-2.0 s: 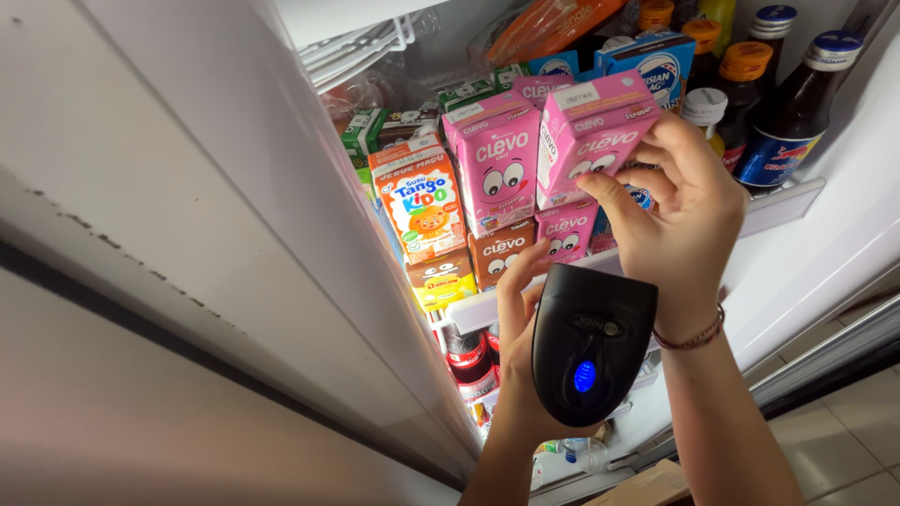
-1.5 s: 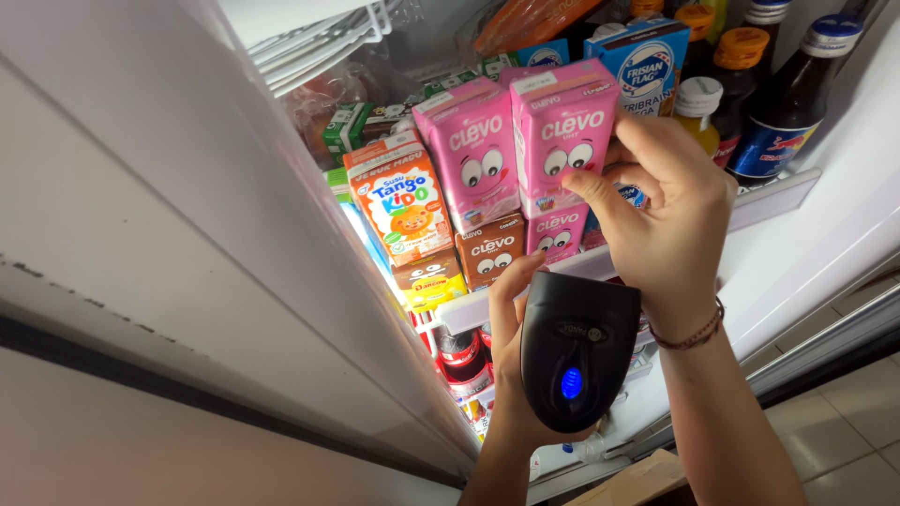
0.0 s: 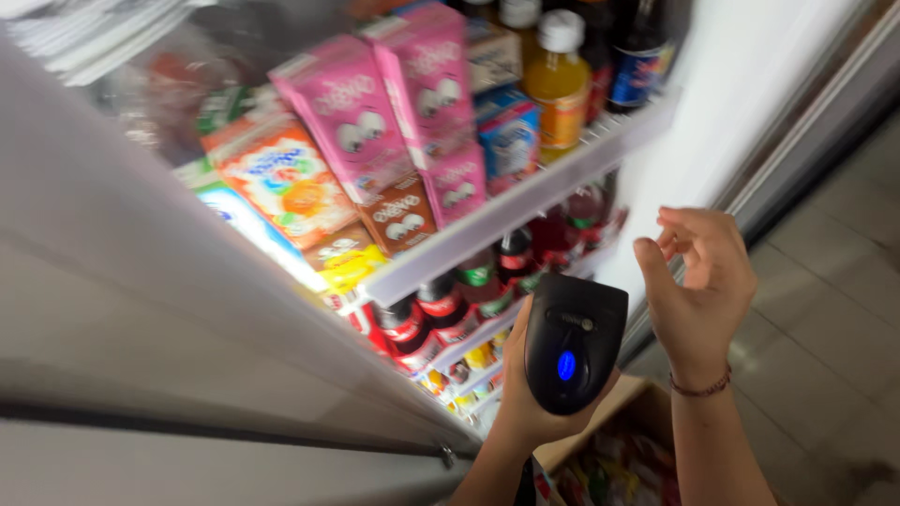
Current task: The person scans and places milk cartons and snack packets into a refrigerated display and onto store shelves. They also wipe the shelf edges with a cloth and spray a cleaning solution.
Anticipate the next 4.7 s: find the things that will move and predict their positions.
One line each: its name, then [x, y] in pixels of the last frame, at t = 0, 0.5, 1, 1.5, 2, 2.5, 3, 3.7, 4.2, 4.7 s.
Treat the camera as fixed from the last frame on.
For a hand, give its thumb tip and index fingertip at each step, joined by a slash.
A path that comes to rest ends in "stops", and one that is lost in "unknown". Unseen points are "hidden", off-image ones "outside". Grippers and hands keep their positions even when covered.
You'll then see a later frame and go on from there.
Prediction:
black barcode scanner: [574, 343] [647, 470] outside outside stops
open cardboard box of snacks: [619, 450] [619, 450] outside outside outside outside outside outside outside outside
glass refrigerator door: [809, 281] [809, 281] [809, 281] [809, 281] [809, 281] [809, 281] outside outside outside outside
left hand: [614, 372]/[583, 310] outside/[656, 467] outside [604, 425]/[605, 387] [593, 424]/[600, 413] [641, 481]/[661, 441] outside outside unknown
right hand: [640, 237]/[660, 216] outside outside outside outside outside outside outside outside outside

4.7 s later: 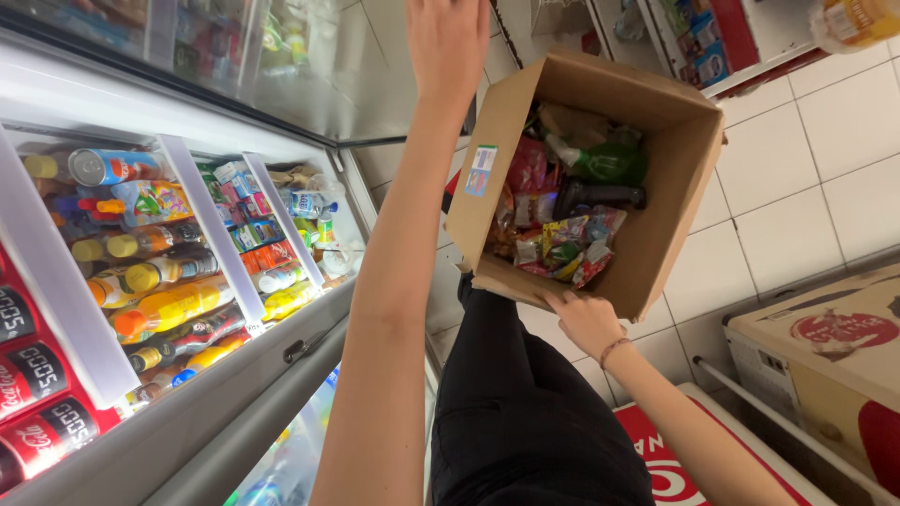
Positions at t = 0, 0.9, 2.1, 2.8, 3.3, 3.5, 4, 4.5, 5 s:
open cardboard box of snacks: [582, 186] [587, 199] [605, 207] [604, 216] stops
glass refrigerator door: [246, 63] outside [357, 128] [255, 226] [197, 275] [174, 292] [148, 288] [155, 258] [155, 258]
left hand: outside [462, 98]/[483, 56] [459, 141]/[467, 111] [402, 267]/[401, 262] [354, 345]/[333, 341] [331, 370]/[303, 368] [301, 381]/[248, 372] [386, 334]/[359, 306] [540, 238]/[544, 210]
right hand: [565, 318]/[547, 289] [474, 256]/[502, 212] [535, 312]/[540, 259] [501, 286]/[508, 230] [363, 315]/[343, 290] [332, 338]/[318, 322] [287, 365]/[271, 353] [394, 269]/[392, 255] [586, 225]/[594, 216]

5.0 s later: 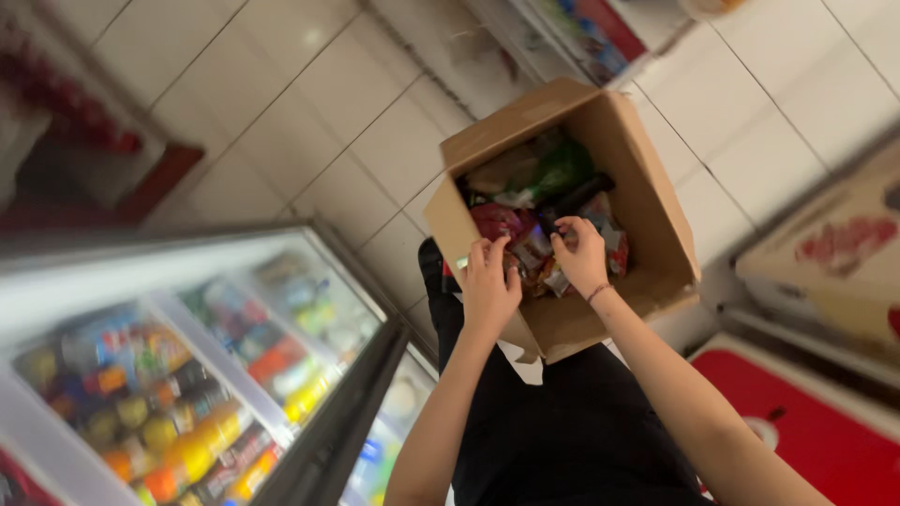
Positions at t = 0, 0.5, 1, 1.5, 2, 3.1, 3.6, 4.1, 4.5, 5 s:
green spray bottle: [558, 169] [558, 169] [558, 169] [553, 165] [573, 176] outside outside outside outside outside
left hand: [513, 267]/[506, 241] [502, 230]/[515, 218] [519, 241]/[521, 220] [522, 215]/[531, 186] [541, 136]/[582, 145] outside outside outside outside outside
right hand: [555, 236]/[559, 225] [584, 280]/[592, 273] [589, 302]/[594, 296] [596, 278]/[607, 271] [550, 227]/[598, 201] outside outside outside outside outside

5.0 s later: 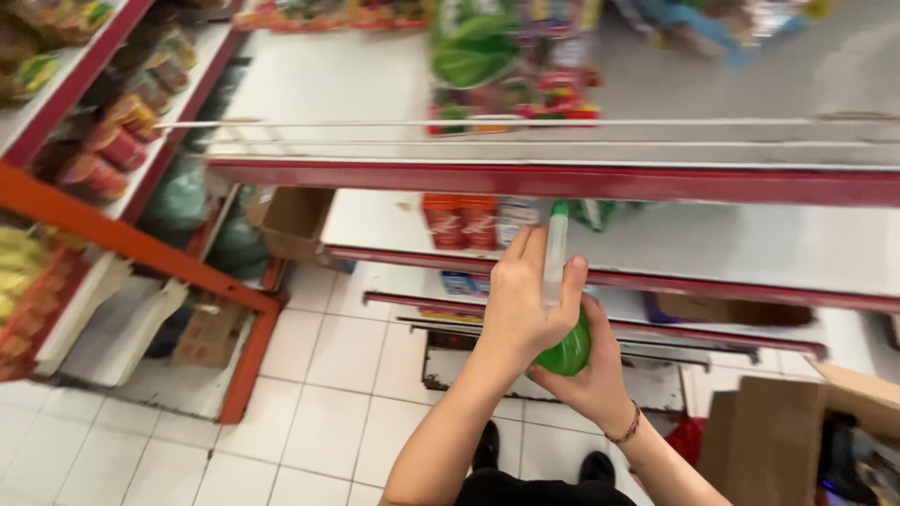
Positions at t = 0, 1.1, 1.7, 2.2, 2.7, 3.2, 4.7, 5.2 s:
green spray bottle: [562, 330] [275, 174] [510, 166] outside outside outside [510, 370] [389, 347]
left hand: [579, 258]/[559, 243] [92, 36]/[92, 27] outside outside unknown
right hand: [529, 366]/[574, 292] [259, 245]/[251, 115] [454, 213]/[523, 99] [817, 238]/outside outside [872, 411]/outside [495, 397]/[522, 340] [375, 378]/[396, 319]

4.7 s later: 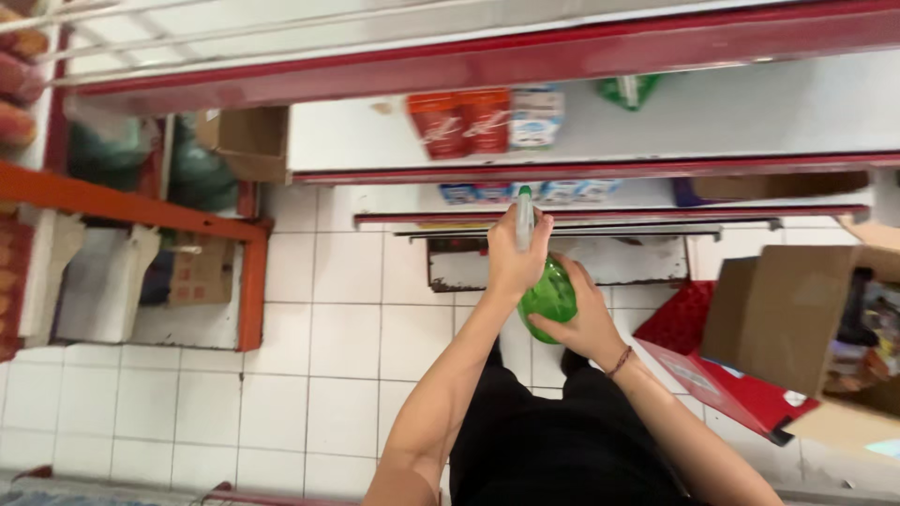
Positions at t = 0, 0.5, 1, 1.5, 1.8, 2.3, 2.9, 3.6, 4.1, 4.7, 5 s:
green spray bottle: [544, 288] [410, 281] [388, 286] [557, 296] [789, 324] [895, 376] [840, 331] [837, 333] stops
olive-brown cleaning cloth: hidden hidden hidden hidden hidden [858, 306] [858, 306] [853, 295] outside outside outside
left hand: [547, 217]/[539, 219] [381, 217]/[382, 219] [364, 226]/[361, 227] [582, 252]/[568, 222] outside outside [872, 329]/[896, 284] [821, 332]/[889, 307] [863, 358]/outside outside outside
right hand: [531, 318]/[555, 254] [399, 316]/[409, 250] [379, 319]/[388, 254] [526, 319]/[572, 266] [698, 338]/[764, 312] [827, 379]/outside [755, 349]/[766, 342] [744, 334]/[774, 336] [882, 384]/[886, 375] outside outside

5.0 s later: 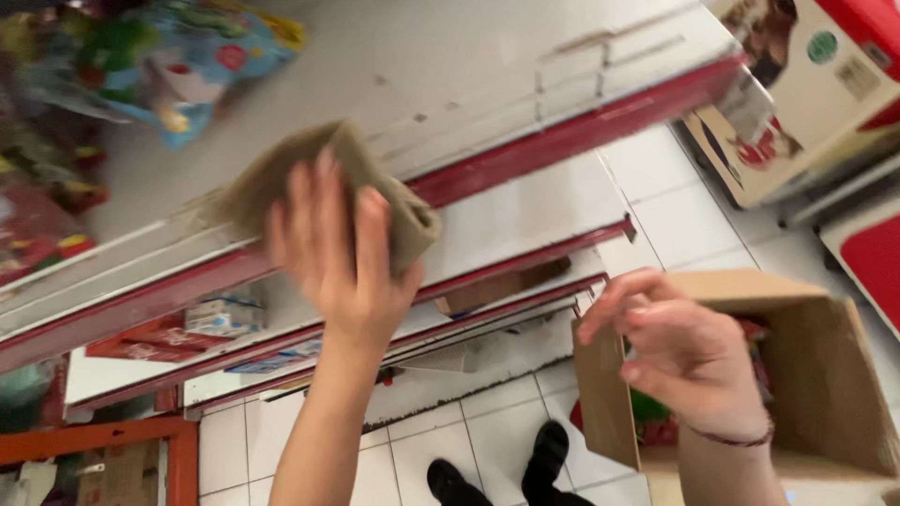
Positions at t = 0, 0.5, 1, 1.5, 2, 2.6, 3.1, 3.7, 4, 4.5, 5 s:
olive-brown cleaning cloth: [335, 194] [612, 104] [382, 211] [652, 104] [360, 218] outside outside outside outside outside outside
left hand: [413, 231]/[372, 190] [644, 147]/[698, 95] [426, 222]/[448, 188] [681, 150]/[754, 94] [440, 225]/[451, 199] [122, 339]/[110, 327] [96, 349]/[56, 335] [34, 366]/outside [8, 351]/outside outside outside
right hand: [629, 378]/[638, 320] [691, 263]/[680, 199] [690, 244]/[694, 205] [680, 235]/[694, 196] [484, 276]/[482, 243] [115, 378]/[93, 370] [4, 391]/outside [11, 362]/outside [37, 357]/outside [8, 358]/outside outside

